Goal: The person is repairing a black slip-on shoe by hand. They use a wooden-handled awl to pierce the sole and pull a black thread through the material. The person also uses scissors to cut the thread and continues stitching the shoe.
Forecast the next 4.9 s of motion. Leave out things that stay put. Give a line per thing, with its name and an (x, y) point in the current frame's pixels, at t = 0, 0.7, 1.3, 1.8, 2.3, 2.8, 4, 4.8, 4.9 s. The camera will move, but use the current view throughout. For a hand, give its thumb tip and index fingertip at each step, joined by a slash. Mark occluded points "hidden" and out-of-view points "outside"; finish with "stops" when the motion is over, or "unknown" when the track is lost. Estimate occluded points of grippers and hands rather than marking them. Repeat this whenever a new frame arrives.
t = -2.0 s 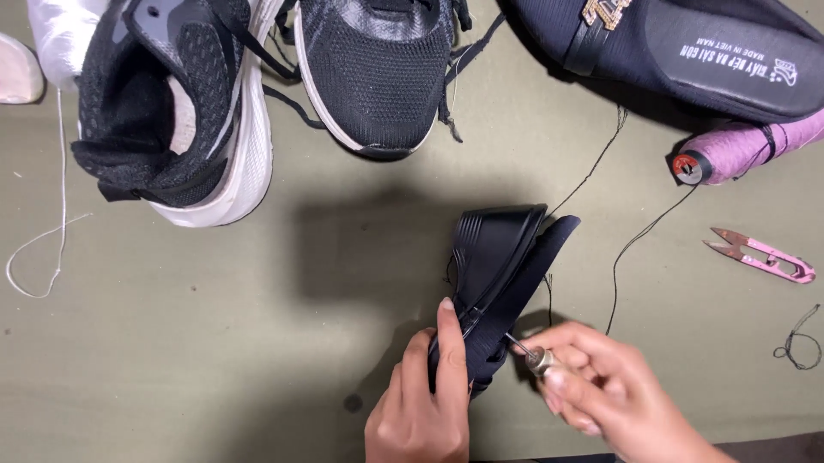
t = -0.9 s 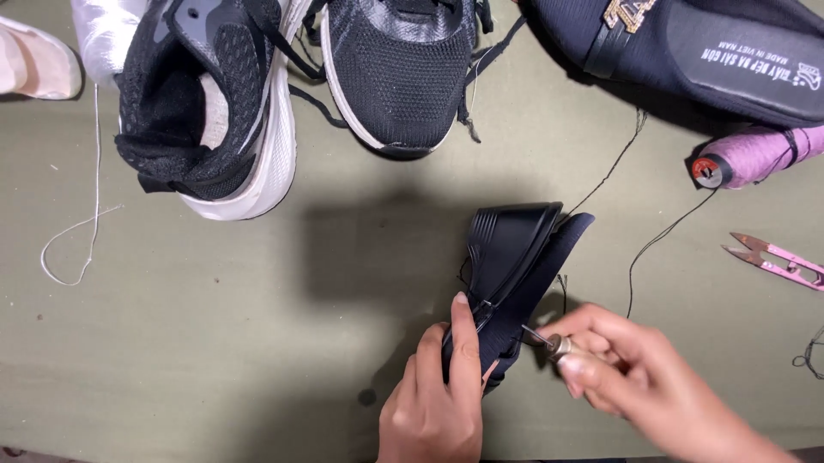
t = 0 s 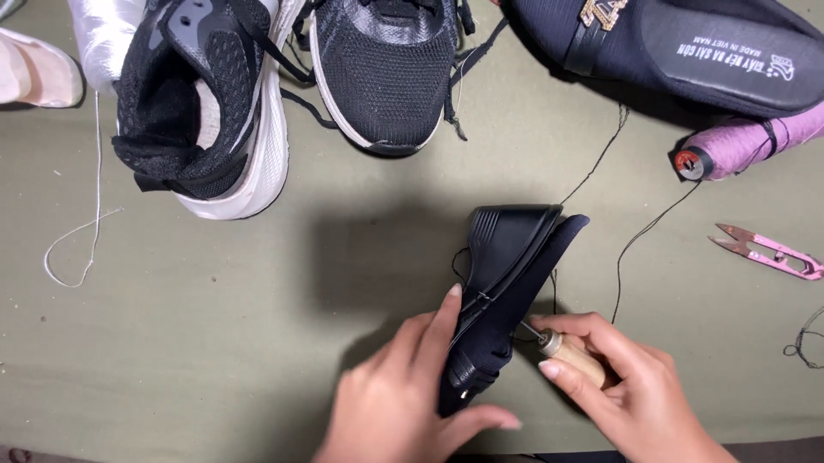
black slip-on wedge shoe: (492, 306) (495, 329) stops
wooden-handled awl: (561, 350) (557, 343) (556, 343) (561, 340) (555, 342) (549, 345) (540, 343) stops
black stitching thread: (590, 175) (575, 188) (566, 192) (565, 192) (424, 285) (366, 330) (357, 340) (380, 326) (378, 326)
left hand: (519, 424)/(452, 292) (461, 268)/(449, 272) (465, 280)/(448, 274) (502, 278)/(494, 273) (395, 326)/(383, 352) (303, 358)/(322, 352) (455, 261)/(436, 264) (466, 250)/(454, 251) (490, 246)/(472, 261)
right hand: (547, 367)/(540, 333) (548, 358)/(554, 329) (546, 358)/(550, 328) (550, 353)/(554, 326) (545, 355)/(551, 326) (540, 360)/(546, 334) (529, 357)/(538, 330) stops

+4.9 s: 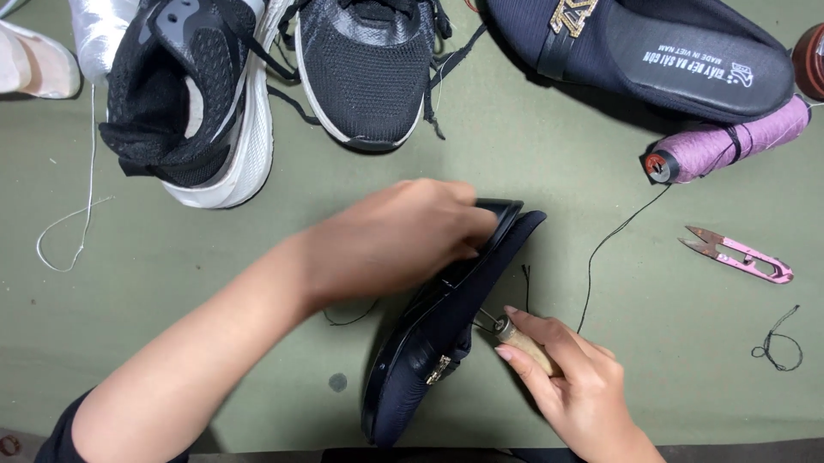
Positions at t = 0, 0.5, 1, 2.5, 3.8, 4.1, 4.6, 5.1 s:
black slip-on wedge shoe: (442, 313) (454, 309) (471, 298) (488, 295) (505, 275) (512, 280) (520, 293) (508, 294)
wooden-handled awl: (515, 338) (513, 340) (507, 345) (495, 393) (504, 385) stops
black stitching thread: (358, 318) (407, 286) stops
left hand: (469, 243)/(451, 257) (417, 321)/(426, 303) (481, 361)/(440, 292) (443, 331)/(457, 316) (473, 334)/(457, 300) (476, 335)/(458, 298) (482, 332)/(463, 298) (455, 315)/(446, 280)
right hand: (507, 349)/(515, 323) (504, 353)/(507, 325) (496, 354)/(491, 336) (506, 388)/(476, 408) (497, 393)/(490, 380) (499, 393)/(497, 376) (500, 390)/(488, 389) (508, 391)/(486, 404)

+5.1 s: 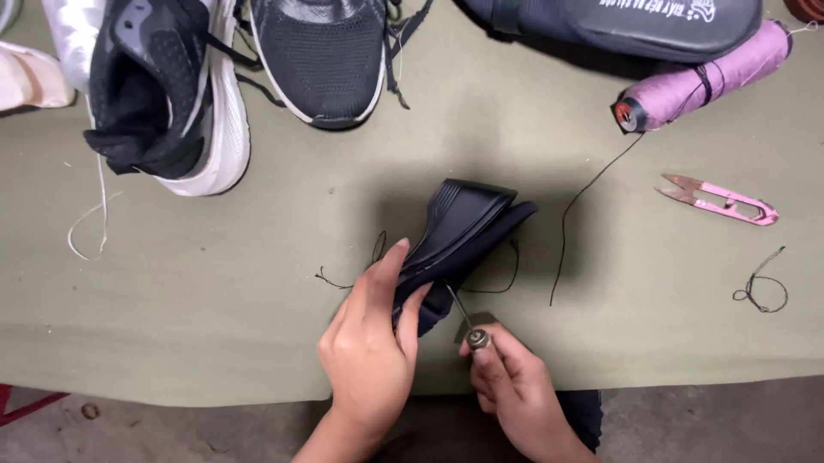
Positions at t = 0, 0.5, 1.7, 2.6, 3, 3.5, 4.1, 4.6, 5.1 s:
black slip-on wedge shoe: (440, 260) (455, 264) (460, 277) (476, 269) (476, 263) (469, 263) (463, 275) (466, 286) (469, 292)
wooden-handled awl: (479, 341) (475, 311) (503, 290) (512, 285) (509, 270) (514, 277) (536, 292) (553, 298) (561, 302)
left hand: (414, 281)/(400, 250) (422, 277)/(411, 242) (428, 260)/(433, 246) (435, 250)/(444, 252) (436, 244)/(443, 249) (422, 251)/(429, 256) (420, 261)/(426, 260) (429, 267)/(433, 270) (438, 272)/(440, 267)
right hand: (479, 347)/(462, 359) (470, 323)/(467, 307) (496, 299)/(496, 285) (492, 280)/(499, 285) (502, 265)/(497, 272) (493, 278)/(515, 274) (524, 302)/(549, 295) (546, 299)/(576, 303) (553, 299)/(584, 308)

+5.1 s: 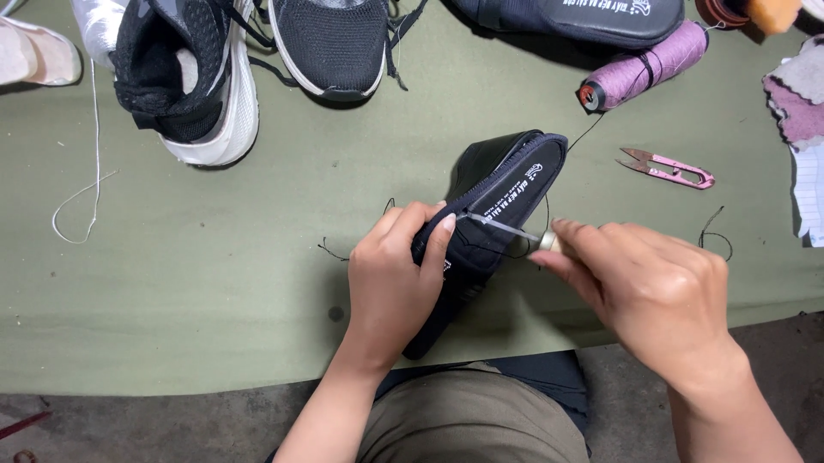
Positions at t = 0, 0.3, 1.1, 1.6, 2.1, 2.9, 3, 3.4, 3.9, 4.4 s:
black slip-on wedge shoe: (471, 238) (473, 237) (486, 254) (490, 260) (483, 258) (481, 259) (484, 264) (484, 282) (470, 288) (470, 290)
wooden-handled awl: (551, 242) (555, 242) (578, 230) (563, 237) (541, 246) (580, 258) (579, 258) (563, 253) (540, 244) (527, 253)
left hand: (444, 220)/(444, 220) (444, 217)/(443, 217) (452, 230)/(446, 243) (459, 236)/(457, 239) (458, 226)/(457, 235) (445, 225)/(443, 250) (447, 226)/(445, 251) (455, 239)/(454, 265) (447, 243)/(450, 261) (455, 246)/(451, 266)
right hand: (544, 240)/(571, 246) (547, 239)/(571, 241) (574, 231)/(575, 223) (552, 241)/(551, 229) (520, 240)/(527, 231) (553, 247)/(603, 270) (551, 254)/(600, 265) (536, 252)/(596, 268) (527, 249)/(568, 246) (523, 259)/(552, 253)

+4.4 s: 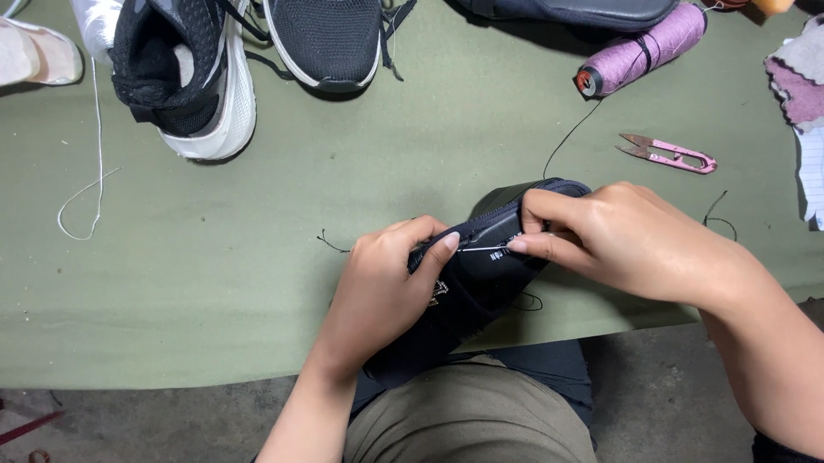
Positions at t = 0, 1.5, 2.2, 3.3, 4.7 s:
black slip-on wedge shoe: (469, 280) (467, 280) (469, 281) (470, 293) (474, 312)
wooden-handled awl: (525, 243) (561, 219) (566, 226) (559, 244) (534, 232)
left hand: (453, 237)/(450, 257) (444, 230)/(442, 261) (443, 233)/(440, 266) (452, 242)/(449, 269) (468, 256)/(459, 271)
right hand: (522, 250)/(551, 243) (559, 215)/(580, 204) (561, 224)/(580, 209) (549, 244)/(570, 231) (524, 215)/(576, 218)

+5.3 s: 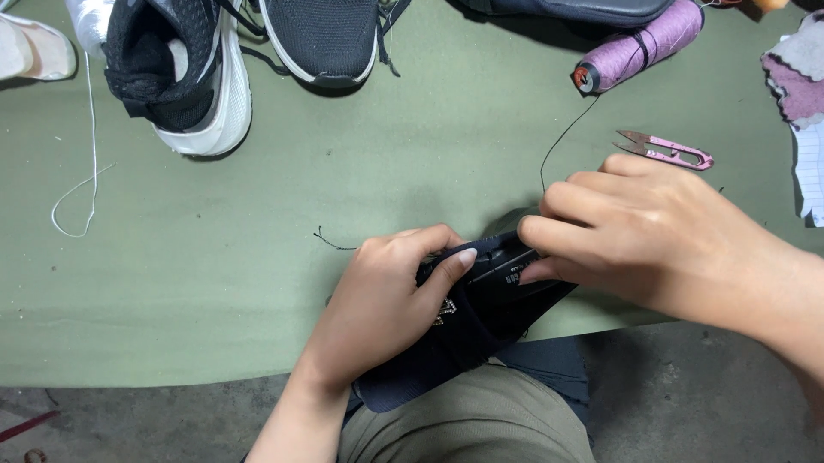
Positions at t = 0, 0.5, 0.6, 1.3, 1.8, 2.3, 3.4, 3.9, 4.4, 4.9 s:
black slip-on wedge shoe: (469, 311) (471, 302) (472, 303) (479, 250) (464, 210) (457, 206) (444, 220) (435, 232) (448, 241) (436, 221)
wooden-handled awl: (530, 255) (547, 259) (550, 260) (535, 255) (514, 255) (515, 252) (764, 167) (616, 229) stops
black stitching thread: (335, 246) (335, 246) (335, 246) (335, 246) (335, 246) (335, 246) (451, 200) (446, 230) (425, 230) (418, 213)
left hand: (471, 254)/(455, 272) (455, 245)/(451, 272) (455, 246)/(451, 273) (430, 217)/(437, 238) (405, 204)/(423, 191) (397, 203)/(416, 187) (393, 213)/(406, 206) (404, 222)/(400, 214) (417, 241)/(413, 233) (410, 185)/(423, 206)
right hand: (515, 253)/(571, 240) (532, 275)/(553, 254) (534, 277)/(555, 253) (511, 269)/(522, 240) (495, 262)/(498, 239) (498, 256)/(494, 238) (742, 169)/(747, 167) (481, 233)/(489, 197) (473, 225)/(468, 240) (436, 257)/(437, 262)

